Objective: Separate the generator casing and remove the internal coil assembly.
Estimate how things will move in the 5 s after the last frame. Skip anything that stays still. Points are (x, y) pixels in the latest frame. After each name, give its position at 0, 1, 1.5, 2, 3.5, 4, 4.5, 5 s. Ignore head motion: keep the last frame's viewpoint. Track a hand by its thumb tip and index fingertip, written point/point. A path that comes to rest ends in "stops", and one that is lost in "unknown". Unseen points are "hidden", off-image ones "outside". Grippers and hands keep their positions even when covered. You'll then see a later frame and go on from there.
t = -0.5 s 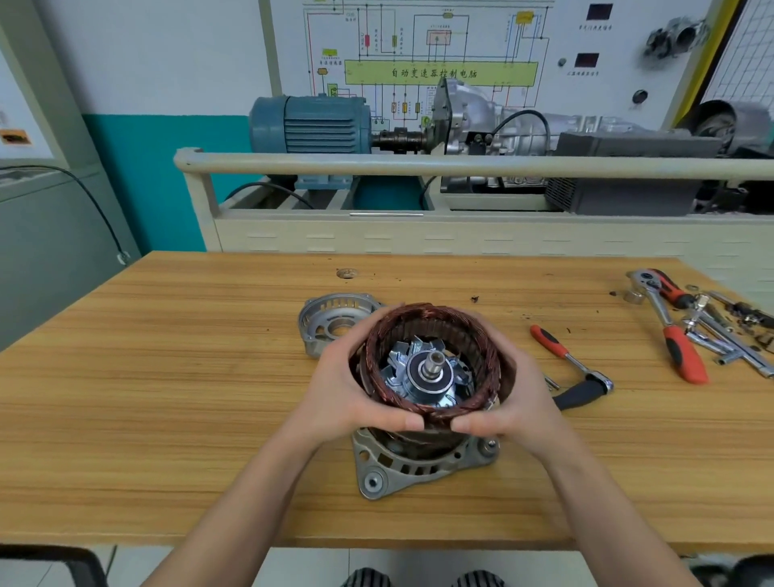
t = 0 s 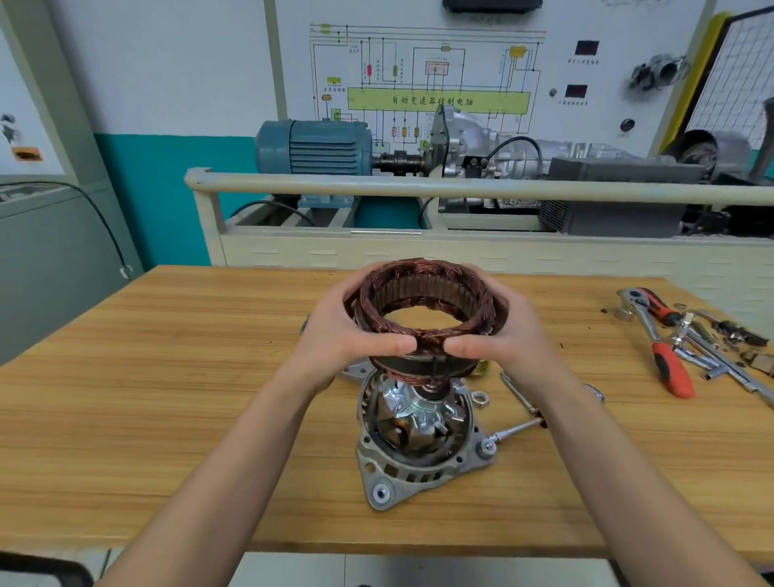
copper stator coil ring: (426, 318) (274, 365) (275, 382) stops
silver generator casing with rotor: (420, 432) (420, 432) (420, 432) (423, 424) (409, 414) (430, 397) (428, 382) (401, 380)
left hand: (424, 345)/(409, 272) (274, 400)/(253, 340) (283, 414)/(257, 352) (401, 417)/(381, 371) (363, 374)/(379, 365) (464, 411)/(411, 321) (457, 385)/(406, 324) (421, 374)/(378, 335)
right hand: (441, 349)/(438, 275) (294, 375)/(286, 326) (305, 393)/(294, 335) (439, 334)/(425, 339) (447, 351)/(437, 351) (465, 366)/(450, 369) (437, 383)/(451, 343) (394, 399)/(405, 332)

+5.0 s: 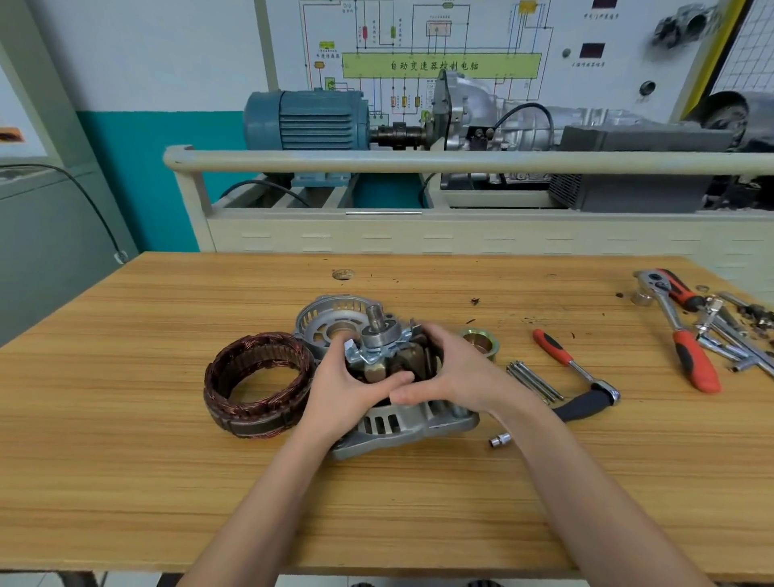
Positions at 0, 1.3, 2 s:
silver generator casing with rotor: (395, 381) (405, 408) (417, 415)
left hand: (417, 377)/(371, 330) (440, 422)/(392, 316) (452, 457)/(393, 323)
right hand: (385, 407)/(401, 326) (381, 467)/(426, 347) (400, 472)/(435, 357)

